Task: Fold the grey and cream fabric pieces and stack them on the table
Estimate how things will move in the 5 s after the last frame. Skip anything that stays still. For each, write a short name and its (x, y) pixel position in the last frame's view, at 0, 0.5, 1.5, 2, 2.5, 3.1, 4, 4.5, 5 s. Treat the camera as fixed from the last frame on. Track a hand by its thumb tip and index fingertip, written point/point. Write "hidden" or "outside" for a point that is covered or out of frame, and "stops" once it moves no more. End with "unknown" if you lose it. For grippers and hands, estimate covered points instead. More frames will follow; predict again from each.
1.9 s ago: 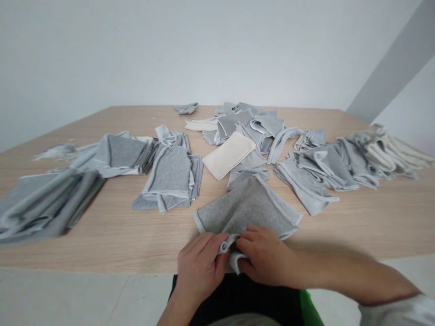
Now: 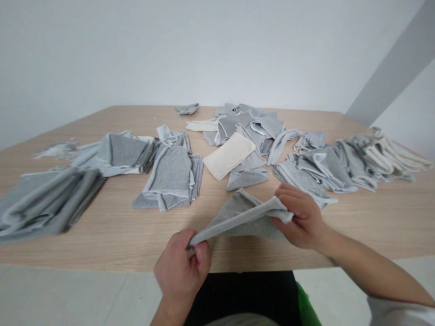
large grey fabric piece: (243, 220) (248, 236) (240, 258) (239, 248) (244, 244) (230, 245) (207, 230) (202, 230) (227, 299)
left hand: (196, 237)/(196, 232) (196, 252)/(203, 242) (202, 267)/(210, 266) (197, 267)/(207, 264) (196, 253)/(208, 243) (182, 244)/(188, 230) (147, 232)/(152, 222) (132, 240)/(147, 220) (125, 322)/(155, 317)
right hand: (271, 213)/(282, 224) (284, 227)/(298, 236) (259, 239)/(240, 240) (245, 216)/(243, 211) (241, 202)/(241, 184) (245, 200)/(244, 198) (251, 180)/(254, 167) (254, 192)/(251, 181) (308, 282)/(317, 290)

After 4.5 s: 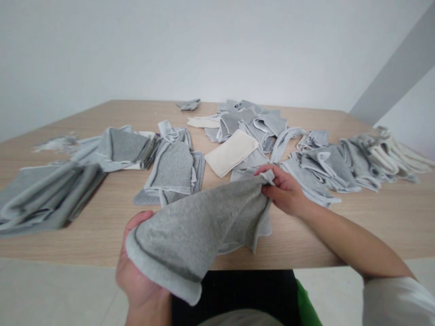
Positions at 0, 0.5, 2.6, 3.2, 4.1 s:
large grey fabric piece: (207, 228) (236, 300) (249, 217) (227, 287) (236, 287)
left hand: (135, 237)/(150, 216) (130, 322)/(160, 315) (156, 238)/(133, 251) (182, 254)/(171, 256) (218, 264)/(234, 238)
right hand: (260, 190)/(257, 178) (329, 288)/(332, 294) (344, 168)/(337, 174) (267, 244)/(266, 247) (225, 254)/(229, 250)

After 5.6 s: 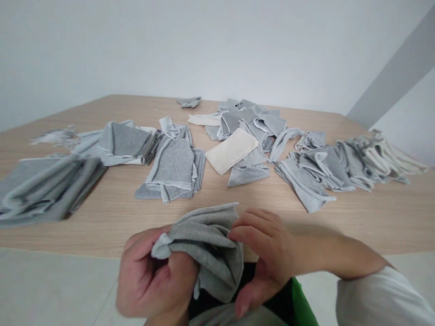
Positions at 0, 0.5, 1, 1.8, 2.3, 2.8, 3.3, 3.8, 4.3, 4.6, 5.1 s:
large grey fabric piece: (209, 246) (217, 240) (230, 241) (216, 247) (213, 245) (220, 232) (228, 216) (228, 215) (224, 213) (237, 218) (238, 220)
right hand: (231, 303)/(231, 247) (249, 241)/(245, 231) (258, 220)/(258, 211) (230, 240)/(232, 217) (231, 256)/(232, 250) (237, 200)/(234, 222) (234, 193)/(229, 198) (238, 192)/(236, 184) (228, 263)/(223, 232) (225, 267)/(218, 232) (250, 226)/(249, 219)

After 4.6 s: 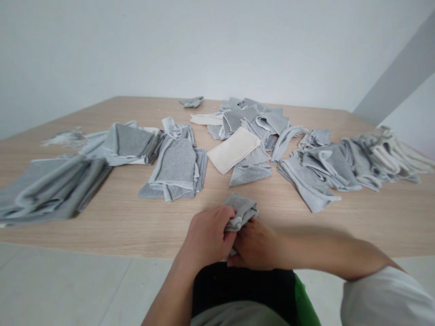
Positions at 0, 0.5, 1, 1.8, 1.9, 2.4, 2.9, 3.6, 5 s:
large grey fabric piece: (239, 217) (240, 220) (233, 222) (236, 227) (236, 227) (239, 219) (252, 211) (291, 190) (280, 196)
left hand: (228, 229)/(234, 219) (231, 247)/(241, 237) (244, 251)/(243, 240) (224, 231)/(228, 219) (223, 230)/(227, 219) (231, 232)/(236, 221) (251, 245)/(249, 219) (248, 247)/(247, 218) (244, 251)/(247, 221)
right hand: (226, 267)/(220, 231) (252, 226)/(251, 219) (241, 241)/(232, 221) (240, 269)/(228, 252) (239, 275)/(229, 251) (235, 251)/(233, 241) (255, 238)/(248, 226) (298, 202)/(291, 200) (250, 139)/(252, 139)

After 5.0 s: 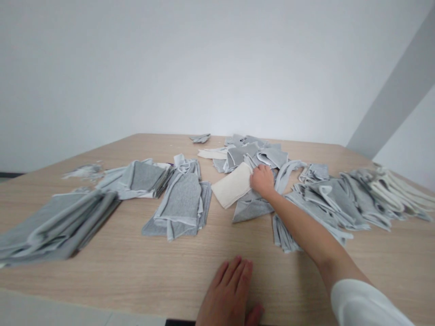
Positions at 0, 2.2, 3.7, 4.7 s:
cream fabric piece: (233, 186) (225, 185) (316, 187) (320, 189)
left hand: (250, 307)/(252, 266) (261, 309)/(253, 271) (255, 303)/(253, 270) (254, 305)/(254, 270)
right hand: (253, 175)/(255, 174) (228, 180)/(228, 178) (324, 185)/(331, 187) (256, 203)/(258, 205)

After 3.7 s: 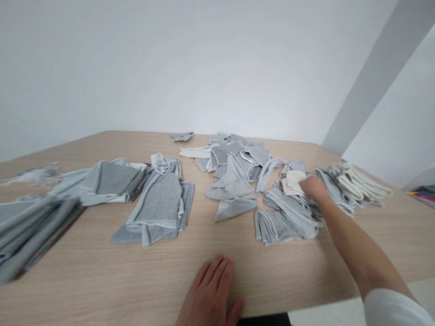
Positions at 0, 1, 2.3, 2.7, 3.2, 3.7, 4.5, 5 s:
small grey fabric piece: (235, 208) (229, 207) (217, 265) (218, 270) stops
left hand: (236, 299)/(234, 267) (235, 301)/(235, 267) (212, 302)/(214, 282) (204, 283)/(202, 275) (190, 271)/(178, 257) (190, 253)/(172, 241) (181, 259)/(173, 240) (208, 277)/(209, 261)
right hand: (301, 180)/(307, 182) (239, 201)/(241, 203) (229, 264)/(233, 263) (217, 277)/(208, 267) (226, 252)/(216, 246) (227, 250)/(220, 244) (227, 248)/(221, 243) (226, 248)/(222, 237)

